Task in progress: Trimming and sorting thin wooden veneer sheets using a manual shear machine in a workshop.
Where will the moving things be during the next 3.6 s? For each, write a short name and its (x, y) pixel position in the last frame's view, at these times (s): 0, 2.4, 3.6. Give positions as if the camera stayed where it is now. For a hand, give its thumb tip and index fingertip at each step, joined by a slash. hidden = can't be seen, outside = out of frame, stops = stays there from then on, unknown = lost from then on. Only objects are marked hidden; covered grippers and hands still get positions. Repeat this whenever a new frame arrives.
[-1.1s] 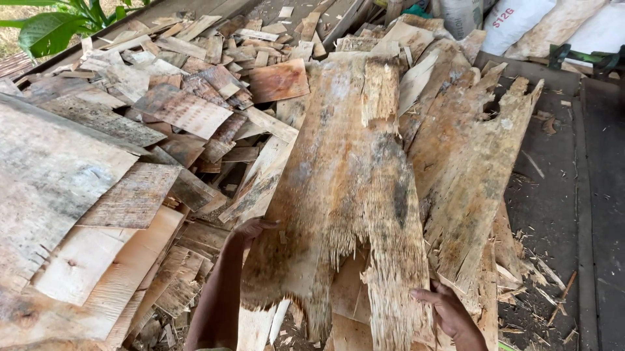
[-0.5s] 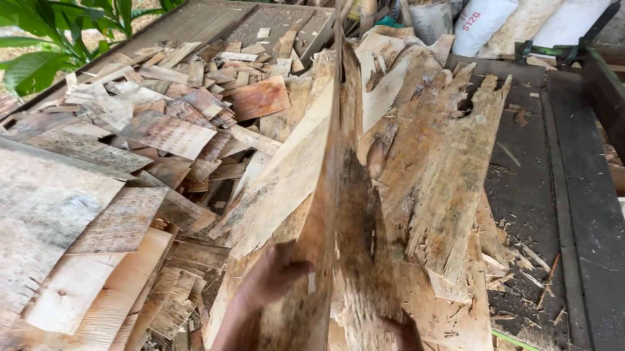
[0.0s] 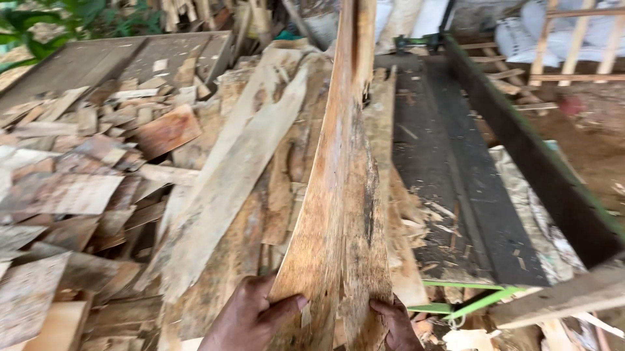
ragged brown veneer sheet: (340, 200) (485, 215) (477, 209)
green shear blade lever with black handle: (527, 151) (527, 151) (545, 161)
left hand: (303, 298)/(301, 282) (478, 317)/(463, 303) outside/(468, 350)
right hand: (374, 298)/(369, 293) outside/(612, 317) outside

